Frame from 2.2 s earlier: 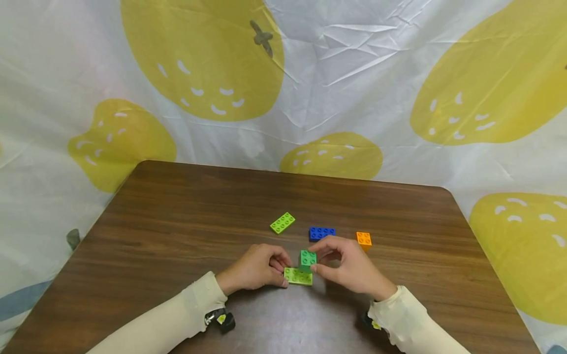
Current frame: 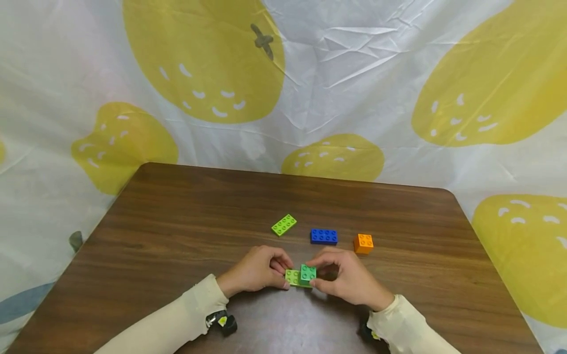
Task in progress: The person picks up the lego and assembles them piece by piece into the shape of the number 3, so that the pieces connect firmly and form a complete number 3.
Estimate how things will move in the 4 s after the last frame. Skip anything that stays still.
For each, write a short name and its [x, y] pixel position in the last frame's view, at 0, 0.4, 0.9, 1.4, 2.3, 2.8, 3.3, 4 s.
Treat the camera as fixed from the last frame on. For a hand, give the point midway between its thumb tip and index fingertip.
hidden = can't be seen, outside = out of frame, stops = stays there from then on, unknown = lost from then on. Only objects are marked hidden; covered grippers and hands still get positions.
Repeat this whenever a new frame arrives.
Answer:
right hand: [310, 271] [309, 271] [310, 271] [310, 270] [311, 254] [321, 237] [325, 226] [330, 227]

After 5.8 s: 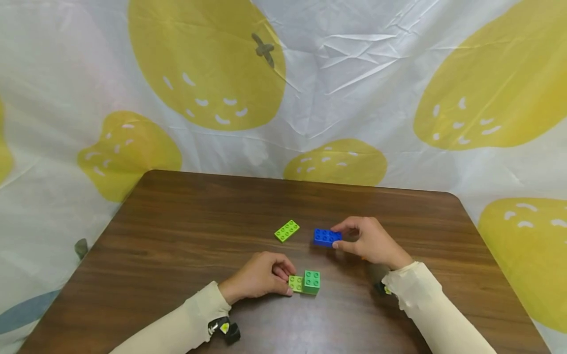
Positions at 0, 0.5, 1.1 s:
blue rectangular brick: [327, 238] [326, 241] [322, 249]
right hand: [332, 236] [332, 240] [328, 246]

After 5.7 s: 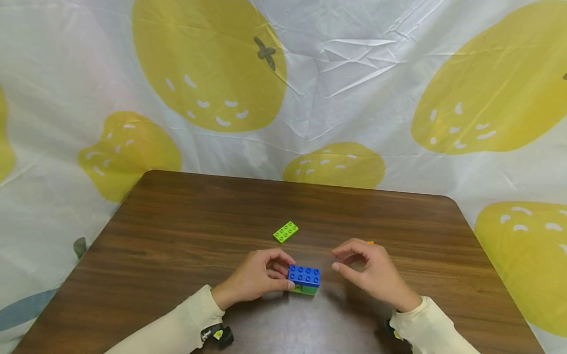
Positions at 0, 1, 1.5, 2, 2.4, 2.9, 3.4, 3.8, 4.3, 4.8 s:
orange square brick: [370, 242] [370, 242] [370, 242] [366, 251] [367, 251] [366, 249] [364, 246] [361, 246] [355, 247] [349, 253]
right hand: [332, 256] [366, 236] [367, 237] [363, 242] [363, 245] [364, 243] [362, 240] [359, 239] [354, 240] [347, 244]

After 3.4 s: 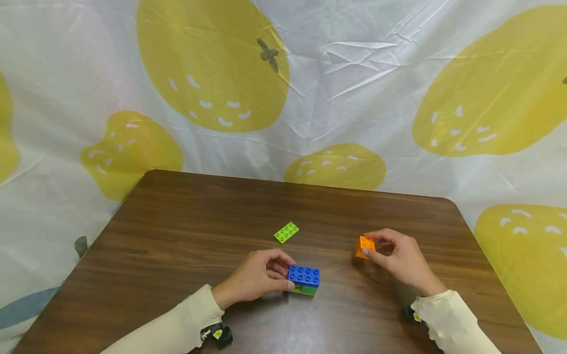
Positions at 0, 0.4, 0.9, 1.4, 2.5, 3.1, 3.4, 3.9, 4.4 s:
orange square brick: [365, 247] [363, 246] [357, 248] [351, 252] [328, 261] [315, 267] stops
right hand: [362, 241] [360, 240] [354, 241] [348, 245] [325, 255] [313, 262] stops

